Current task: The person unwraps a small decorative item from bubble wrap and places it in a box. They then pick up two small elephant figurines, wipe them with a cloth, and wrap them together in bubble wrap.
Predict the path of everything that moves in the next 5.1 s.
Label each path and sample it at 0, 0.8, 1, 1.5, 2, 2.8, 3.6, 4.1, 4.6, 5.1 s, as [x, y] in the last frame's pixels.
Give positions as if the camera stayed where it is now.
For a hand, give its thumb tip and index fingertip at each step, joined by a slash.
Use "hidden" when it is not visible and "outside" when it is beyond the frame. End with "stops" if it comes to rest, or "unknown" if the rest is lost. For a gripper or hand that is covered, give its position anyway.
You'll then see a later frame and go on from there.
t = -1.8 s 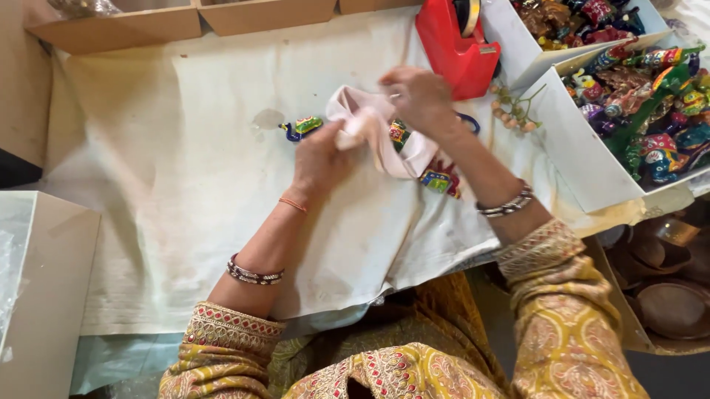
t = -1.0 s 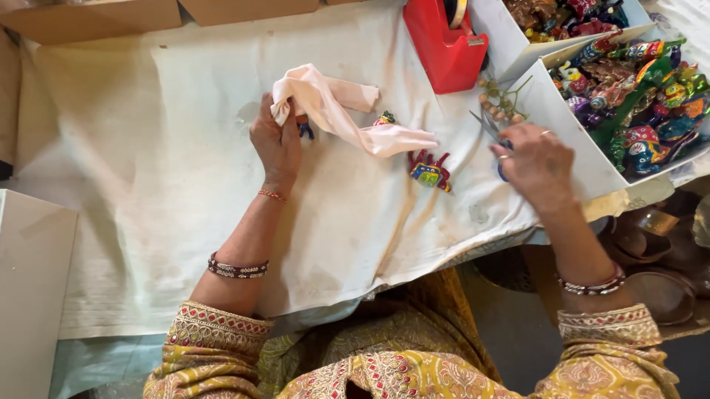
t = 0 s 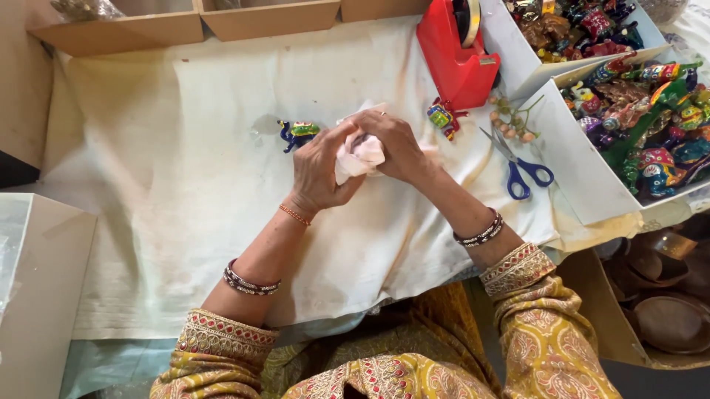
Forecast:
pale pink wiping cloth: [359, 153] [370, 138] [369, 126] [342, 159] [353, 152] [387, 109] [382, 120] [367, 148] [352, 120] [355, 135]
green elephant figurine: [391, 142] [391, 142] [391, 142] [391, 142] [376, 142] [353, 140] [365, 147] [353, 154] [357, 134] [367, 146]
left hand: [362, 164]/[356, 128] [380, 177]/[373, 135] [350, 142]/[349, 120] [328, 141]/[349, 126] [337, 141]/[331, 113] [370, 152]/[362, 131] [373, 154]/[373, 142] [378, 170]/[373, 156] [359, 143]/[355, 132] [372, 157]/[374, 160]
right hand: [350, 157]/[350, 116] [377, 119]/[383, 92] [392, 115]/[399, 86] [343, 171]/[326, 129] [363, 159]/[355, 136] [391, 110]/[388, 93] [387, 102]/[374, 121] [359, 125]/[351, 138] [381, 108]/[377, 111] [369, 112]/[369, 137]

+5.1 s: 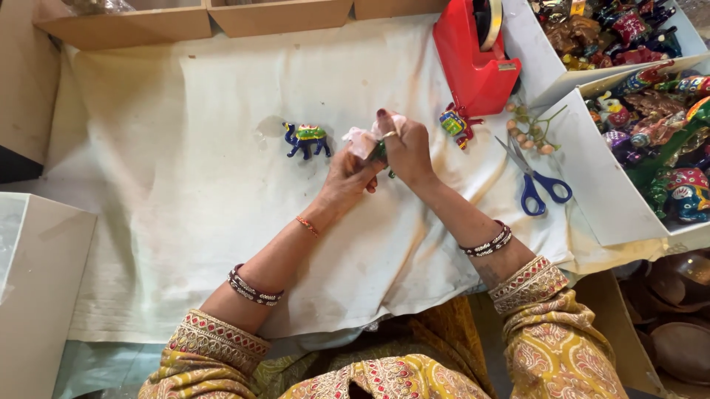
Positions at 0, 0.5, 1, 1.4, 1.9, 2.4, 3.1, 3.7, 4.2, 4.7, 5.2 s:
pale pink wiping cloth: [366, 136] [378, 118] [359, 149] [386, 151] [389, 134] [384, 134] [391, 112] [380, 118] [365, 149] [404, 123] [411, 122]
green elephant figurine: [378, 153] [348, 135] [344, 130] [340, 125] [335, 118] [336, 123] [366, 137] [388, 154] [395, 158] [401, 163] [392, 159]
left hand: [382, 159]/[384, 163] [341, 133]/[341, 123] [365, 153]/[372, 147] [386, 167]/[391, 155] [325, 124]/[323, 114] [328, 125]/[324, 115] [352, 139]/[351, 126] [374, 153]/[373, 147] [353, 140]/[356, 137] [384, 164]/[385, 155] [325, 140]/[320, 111]
right hand: [381, 113]/[380, 139] [404, 121]/[414, 111] [368, 132]/[368, 130] [415, 91]/[419, 117] [414, 103]/[418, 96] [380, 142]/[387, 105] [406, 114]/[402, 105] [391, 119]/[379, 121] [364, 153]/[355, 126] [399, 101]/[400, 129] [409, 111]/[405, 107]

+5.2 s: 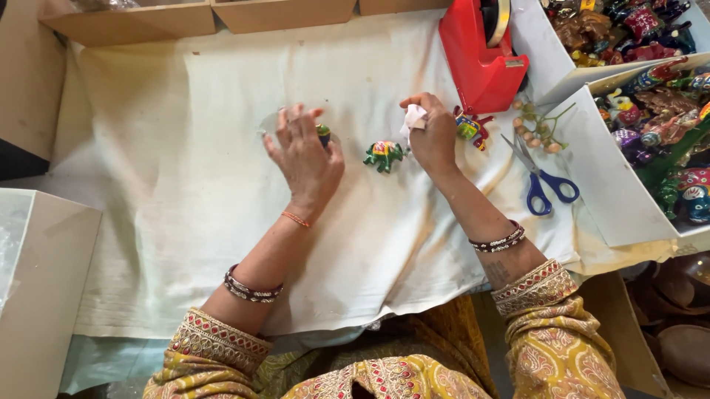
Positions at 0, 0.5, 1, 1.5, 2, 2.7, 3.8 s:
pale pink wiping cloth: [413, 120] [413, 117] [385, 143] [381, 137] [366, 159] [418, 116] [391, 150]
blue elephant figurine: [321, 135] [342, 142] [357, 142] [377, 181] [350, 140] [373, 141] [377, 165]
left hand: [326, 138]/[321, 109] [364, 169]/[336, 129] [339, 137]/[351, 125] [369, 151]/[387, 160] [331, 129]/[352, 126] [361, 138]/[366, 129] [377, 144]/[388, 167]
right hand: [411, 109]/[407, 104] [410, 109]/[405, 102] [384, 123]/[389, 111] [371, 126]/[359, 139] [360, 160]/[350, 121] [405, 101]/[407, 120] [379, 128]/[402, 143]

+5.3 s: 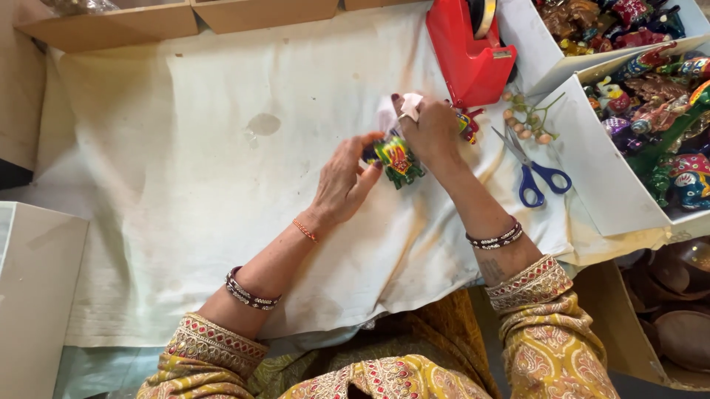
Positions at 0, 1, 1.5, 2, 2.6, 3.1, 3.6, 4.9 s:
pale pink wiping cloth: [399, 109] [392, 130] [381, 135] [423, 96] [393, 118] [366, 164] [381, 144] [385, 156]
blue elephant figurine: [388, 152] [340, 122] stops
red elephant figurine: [466, 123] [380, 120] [370, 124] [350, 126] [362, 141] [352, 147] [376, 162] [374, 164]
left hand: [378, 166]/[384, 138] [374, 160]/[358, 121] [369, 149]/[363, 118] [360, 135]/[350, 119] [367, 151]/[357, 142] [367, 161]/[360, 146] [388, 172]/[372, 156] [382, 173]/[374, 152]
right hand: [396, 99]/[401, 119] [394, 103]/[395, 91] [387, 108]/[382, 104] [415, 85]/[446, 65] [413, 121]/[399, 105] [365, 151]/[361, 138] [378, 116]/[388, 135] [369, 130]/[360, 140]

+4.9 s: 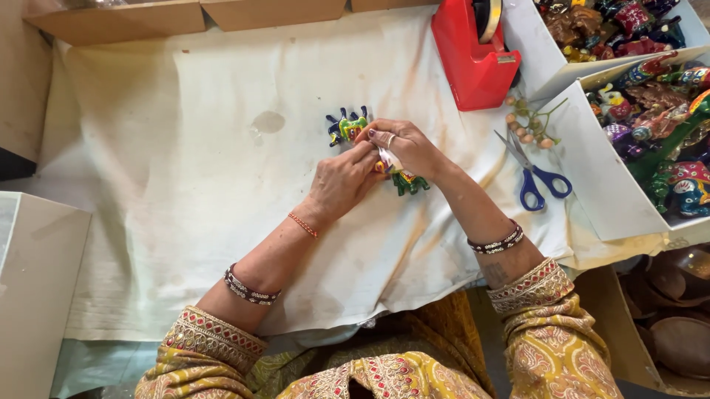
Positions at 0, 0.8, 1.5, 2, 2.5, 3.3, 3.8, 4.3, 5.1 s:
pale pink wiping cloth: [388, 156] [367, 164] [398, 124] [398, 123] [400, 122] [387, 137] [372, 146] [393, 130] [458, 121]
green elephant figurine: [409, 181] [409, 181] [409, 181] [409, 181] [396, 173] [382, 154] [383, 153] [384, 152] [353, 130]
red elephant figurine: [378, 165] [382, 158] [386, 151] [314, 110] [308, 122] stops
left hand: [385, 173]/[377, 152] [373, 172]/[371, 152] [384, 170]/[381, 144] [324, 139]/[316, 107] [399, 191]/[391, 166] [382, 160]/[383, 143] [363, 142]/[372, 132] [381, 158]/[386, 140] [338, 127]/[344, 118]
right hand: [374, 131]/[364, 140] [362, 137]/[358, 126] [395, 96]/[395, 109] [397, 97]/[401, 108] [402, 97]/[401, 107] [388, 108]/[378, 121] [381, 119]/[384, 109] [400, 98]/[387, 114] [361, 150]/[367, 115]

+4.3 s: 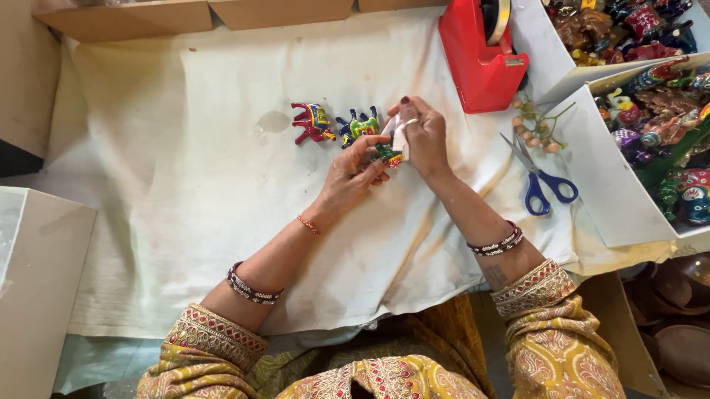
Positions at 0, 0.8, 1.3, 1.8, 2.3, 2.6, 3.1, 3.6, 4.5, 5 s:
pale pink wiping cloth: [396, 133] [481, 128] stops
green elephant figurine: [387, 155] [357, 132] [397, 106] [369, 116] [337, 119] [363, 141] [357, 140] [353, 141] [349, 121] [349, 121]
red elephant figurine: [313, 122] [313, 122] [311, 118] [383, 143] [382, 141] [418, 117] [422, 110] stops
left hand: [383, 161]/[389, 143] [341, 129]/[348, 121] [342, 138]/[316, 108] [371, 141]/[347, 102] [336, 122]/[328, 113] [356, 136]/[352, 125] [347, 138]/[346, 124] [346, 141]/[341, 124] [222, 383]/[231, 362] [203, 338]/[181, 321]
right hand: [403, 101]/[390, 117] [364, 153]/[371, 117] [400, 117]/[404, 96] [387, 123]/[386, 98] [376, 147]/[373, 113] [411, 121]/[424, 90] [383, 134]/[369, 117] [380, 137]/[373, 116] [385, 112]/[382, 100] [385, 107]/[382, 101]

